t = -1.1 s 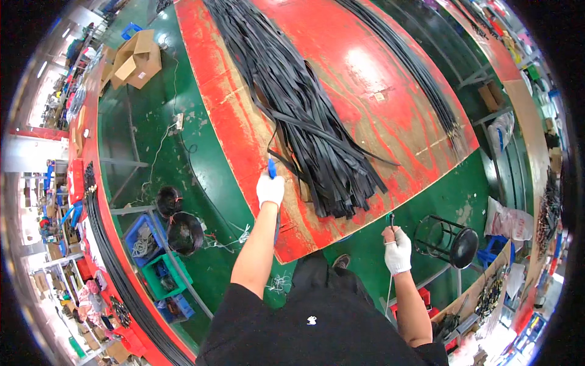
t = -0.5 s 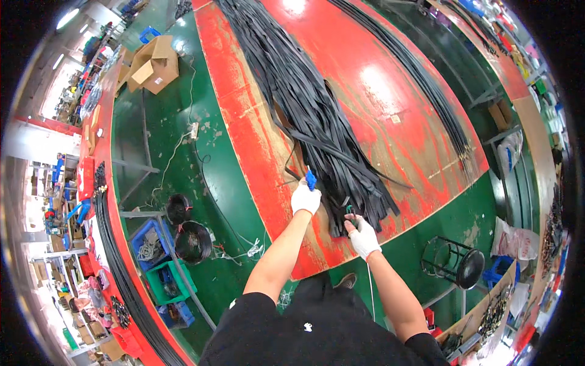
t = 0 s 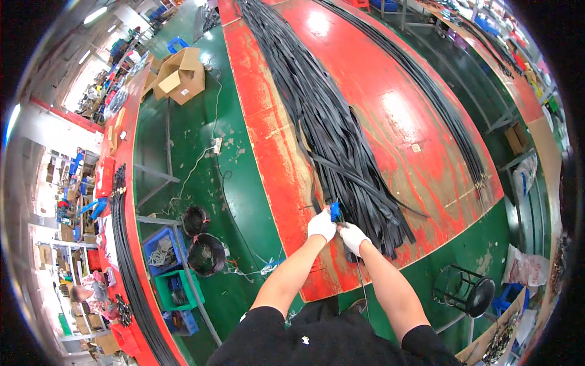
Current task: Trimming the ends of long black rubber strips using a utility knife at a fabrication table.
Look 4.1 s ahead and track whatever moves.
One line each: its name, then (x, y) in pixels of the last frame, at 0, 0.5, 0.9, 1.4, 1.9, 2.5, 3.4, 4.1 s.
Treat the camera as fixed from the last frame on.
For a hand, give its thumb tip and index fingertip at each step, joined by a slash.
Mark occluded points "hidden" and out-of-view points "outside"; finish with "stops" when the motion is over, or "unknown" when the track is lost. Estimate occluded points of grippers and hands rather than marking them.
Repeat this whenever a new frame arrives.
blue handheld tool: (335, 211) (314, 229) (299, 228) (333, 234) (335, 237) (344, 237) (316, 131) (337, 107)
thin cable with green looped end: (344, 225) (336, 235) (320, 234) (360, 232) (366, 234) (384, 263) (368, 281) (360, 283)
long black rubber strip: (313, 183) (294, 182) (288, 176) (300, 180) (299, 175) (305, 177) (334, 193) (334, 193)
left hand: (334, 222)/(328, 207) (310, 238)/(309, 220) (299, 238)/(296, 220) (324, 241)/(332, 230) (324, 245)/(331, 231) (336, 249)/(341, 228) (320, 139)/(317, 133) (338, 112)/(332, 113)
right hand: (338, 225)/(335, 225) (335, 238)/(331, 238) (317, 239)/(314, 234) (356, 240)/(356, 234) (361, 240)/(360, 240) (382, 271)/(382, 260) (364, 283)/(364, 282) (353, 283)/(356, 281)

